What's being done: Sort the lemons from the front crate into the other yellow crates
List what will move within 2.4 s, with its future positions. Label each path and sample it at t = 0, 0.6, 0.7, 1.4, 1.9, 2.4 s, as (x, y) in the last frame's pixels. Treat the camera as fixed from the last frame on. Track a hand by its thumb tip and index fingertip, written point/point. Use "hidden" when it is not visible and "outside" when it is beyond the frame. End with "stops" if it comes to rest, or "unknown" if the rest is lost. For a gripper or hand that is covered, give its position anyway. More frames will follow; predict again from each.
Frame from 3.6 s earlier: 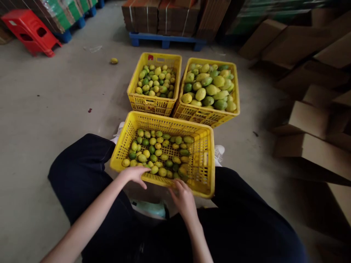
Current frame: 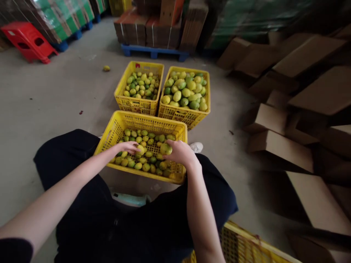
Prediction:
large greenish-yellow lemon: (166, 149) (162, 136) (160, 133) (157, 123) (155, 117) (141, 123)
round yellow lemon: (140, 150) (124, 122) (126, 124) (129, 121) (126, 117) (129, 125)
left hand: (142, 153)/(140, 148) (117, 114)/(133, 113) (120, 115)/(133, 115) (132, 109)/(136, 118) (127, 107)/(128, 109) (133, 110)/(133, 116)
right hand: (164, 156)/(165, 144) (169, 138)/(172, 126) (167, 131)/(167, 122) (166, 115)/(160, 117) (163, 113)/(159, 117) (133, 129)/(151, 121)

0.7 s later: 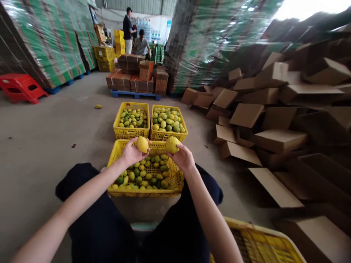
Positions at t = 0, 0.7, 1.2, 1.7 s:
large greenish-yellow lemon: (173, 145) (163, 143) (161, 139) (154, 143)
left hand: (138, 139)/(147, 138) (143, 135)/(147, 141) (138, 134)/(140, 135) (144, 135)/(145, 139)
right hand: (176, 143)/(173, 139) (167, 136)/(162, 139) (166, 135)/(162, 139) (149, 147)/(159, 141)

